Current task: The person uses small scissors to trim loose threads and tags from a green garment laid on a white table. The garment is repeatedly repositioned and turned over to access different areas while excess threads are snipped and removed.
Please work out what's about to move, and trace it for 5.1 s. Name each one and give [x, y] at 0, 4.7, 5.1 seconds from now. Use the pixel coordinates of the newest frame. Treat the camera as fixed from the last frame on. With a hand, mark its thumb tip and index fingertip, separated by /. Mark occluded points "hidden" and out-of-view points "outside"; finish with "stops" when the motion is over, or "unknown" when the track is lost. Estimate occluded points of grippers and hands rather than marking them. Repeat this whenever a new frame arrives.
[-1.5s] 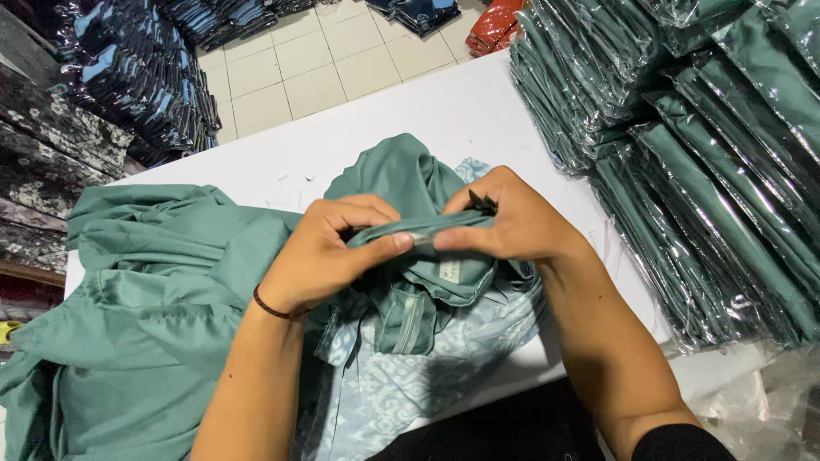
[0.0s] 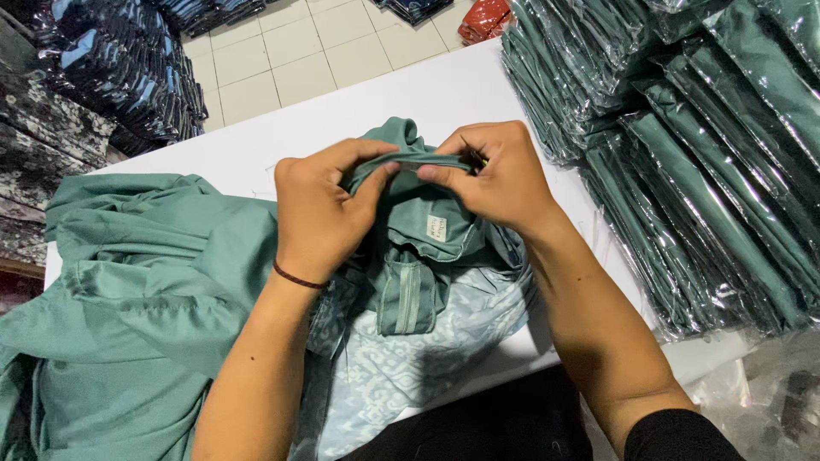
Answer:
green garment with light blue patterned trim: [416, 218] [377, 149] [401, 221]
small black and yellow-green thread snips: [473, 158] hidden [589, 179]
left hand: [391, 166]/[397, 152] [42, 217]/[14, 204] [234, 306]/[188, 290]
right hand: [418, 170]/[430, 167] [693, 14]/outside [583, 214]/[573, 185]

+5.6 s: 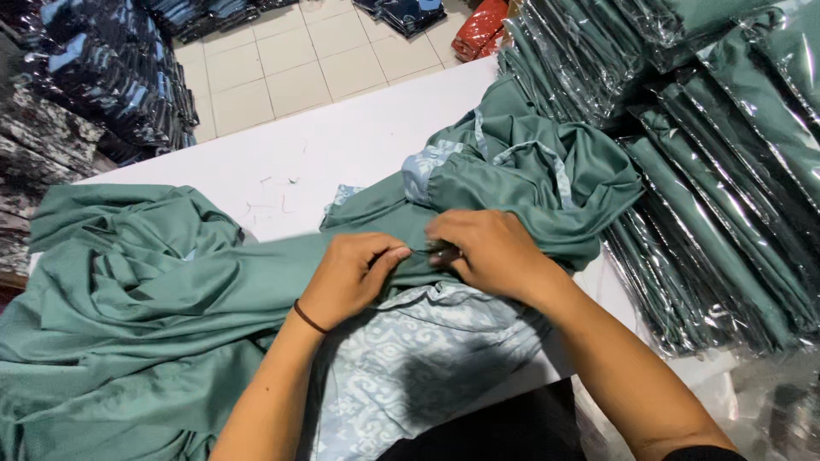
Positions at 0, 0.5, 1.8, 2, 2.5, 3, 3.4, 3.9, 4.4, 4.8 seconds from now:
green garment with light blue patterned trim: [436, 218] [424, 235] [360, 245] [385, 263] [423, 273] [432, 253] [392, 289] [402, 267] [388, 261] [373, 257]
small black and yellow-green thread snips: [438, 246] [478, 252] [363, 279] [434, 296] [424, 288] [415, 280] [409, 275] [391, 226] [375, 180] [372, 190]
left hand: [404, 254]/[413, 255] [429, 266]/[433, 262] [225, 304]/[219, 301] [205, 262]/[210, 260] [339, 264]/[332, 264] [359, 278]/[363, 279] [260, 189]/[255, 194] [382, 241]/[369, 235] [326, 198]/[326, 195] [319, 200]/[320, 196]
right hand: [441, 264]/[433, 248] [452, 261]/[453, 270] [365, 284]/[353, 277] [415, 301]/[403, 301] [478, 341]/[462, 342] [339, 325]/[346, 263] [388, 288]/[380, 280] [425, 298]/[408, 285] [348, 196]/[348, 190] [346, 206]/[349, 204]

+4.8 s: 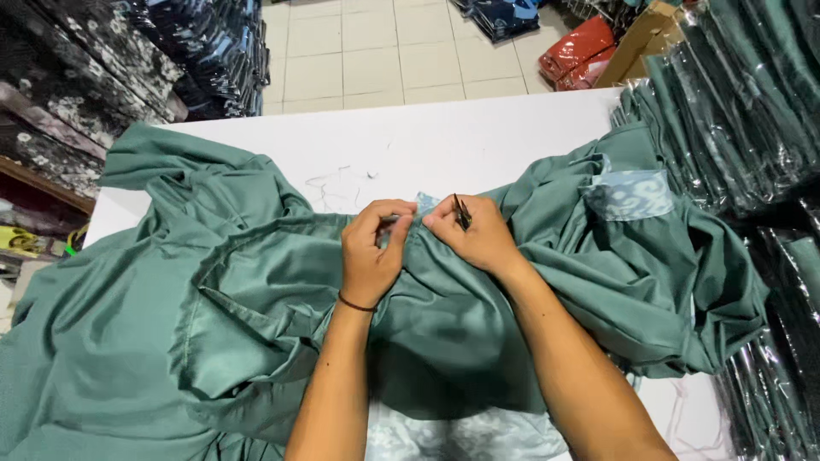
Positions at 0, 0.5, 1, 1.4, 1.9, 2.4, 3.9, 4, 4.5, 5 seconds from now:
small black and yellow-green thread snips: [461, 214] [466, 215] [456, 205] [460, 227] [460, 230] [463, 231] [468, 217] [467, 219] [462, 224] [469, 205]
left hand: [410, 215]/[412, 212] [418, 226]/[426, 222] [404, 219]/[409, 218] [411, 224]/[417, 224] [416, 226]/[421, 226] [419, 226]/[423, 226] [374, 217]/[368, 192] [405, 234]/[408, 196] [433, 229]/[423, 202] [436, 232]/[435, 217]
right hand: [429, 224]/[431, 223] [435, 218]/[435, 225] [442, 215]/[442, 197] [441, 231]/[431, 218] [439, 237]/[435, 232] [441, 241]/[437, 234] [440, 227]/[441, 215] [444, 225]/[443, 210] [434, 230]/[435, 223] [448, 213]/[446, 220]

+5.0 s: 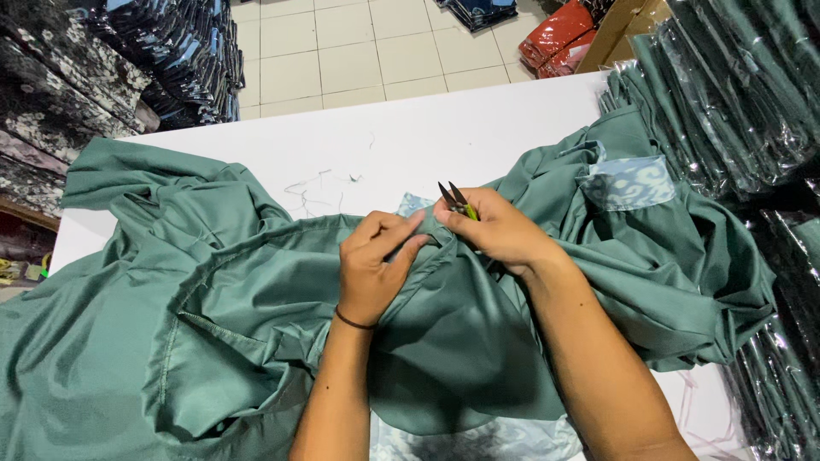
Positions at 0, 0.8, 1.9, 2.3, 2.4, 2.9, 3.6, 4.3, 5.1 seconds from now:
green garment with light blue patterned trim: [455, 288] [449, 287] [449, 290] [451, 291] [451, 291] [454, 286] [452, 281] [459, 291] [509, 278]
small black and yellow-green thread snips: [459, 202] [445, 221] [464, 221] [453, 221] [453, 217] [461, 211] [456, 218] [476, 229] [615, 201]
left hand: [425, 234]/[424, 219] [410, 223]/[415, 228] [404, 222]/[408, 224] [336, 233]/[322, 186] [378, 231]/[374, 195] [417, 236]/[415, 232] [413, 229]/[418, 231] [391, 211]/[390, 231] [388, 247]/[367, 248]
right hand: [437, 213]/[435, 221] [430, 232]/[426, 223] [427, 225]/[429, 228] [424, 245]/[426, 232] [426, 242]/[429, 227] [438, 222]/[432, 219] [441, 225]/[441, 235] [449, 245]/[456, 245] [566, 207]/[562, 202]

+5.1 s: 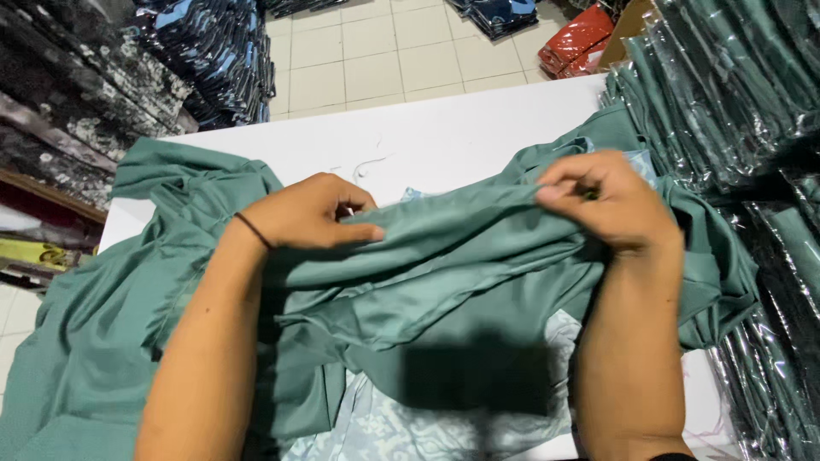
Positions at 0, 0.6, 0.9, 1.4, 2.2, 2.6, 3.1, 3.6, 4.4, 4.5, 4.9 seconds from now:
green garment with light blue patterned trim: [487, 262] [527, 268] [534, 293] [522, 291] [534, 290] [525, 263] [518, 265] [515, 270] [536, 260] [536, 260] [533, 267]
small black and yellow-green thread snips: [587, 192] [619, 157] [513, 224] [456, 246] [524, 246] [507, 295] [400, 258] [406, 249] [433, 223] [427, 222] [403, 277]
left hand: [378, 232]/[360, 232] [417, 337]/[412, 334] [403, 300]/[413, 301] [394, 285]/[408, 267] [343, 153]/[340, 205] [332, 218]/[314, 173] [355, 327]/[320, 292] [339, 310]/[339, 264] [356, 281]/[365, 287] [351, 274]/[360, 282] [331, 251]/[338, 257]
right hand: [542, 197]/[540, 194] [585, 148]/[586, 147] [468, 264]/[452, 208] [431, 259]/[447, 271] [491, 284]/[496, 285] [513, 353]/[488, 335] [396, 257]/[370, 255] [375, 269]/[377, 273] [400, 227]/[403, 242] [394, 225]/[394, 212] [363, 300]/[369, 288]

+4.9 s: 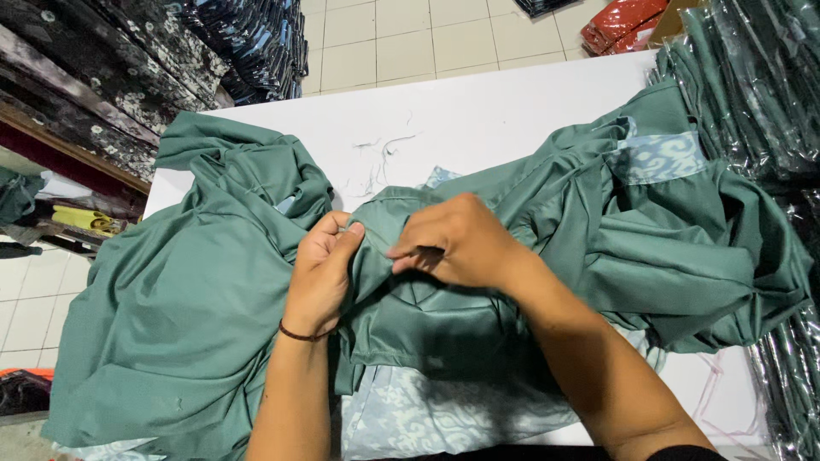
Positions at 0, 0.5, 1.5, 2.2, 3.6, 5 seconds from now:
green garment with light blue patterned trim: [564, 250] [545, 264] [545, 254] [522, 253] [516, 257] [543, 239]
small black and yellow-green thread snips: [429, 252] [476, 205] [412, 248] hidden [634, 81] [451, 246]
left hand: [359, 225]/[365, 231] [340, 220]/[345, 227] [331, 234]/[347, 230] [348, 239]/[355, 237] [320, 194]/[329, 203] [293, 174]/[292, 166]
right hand: [388, 272]/[395, 262] [443, 237]/[446, 222] [419, 251]/[417, 246] [459, 126]/[434, 124] [556, 127]/[540, 106] [427, 263]/[429, 241]

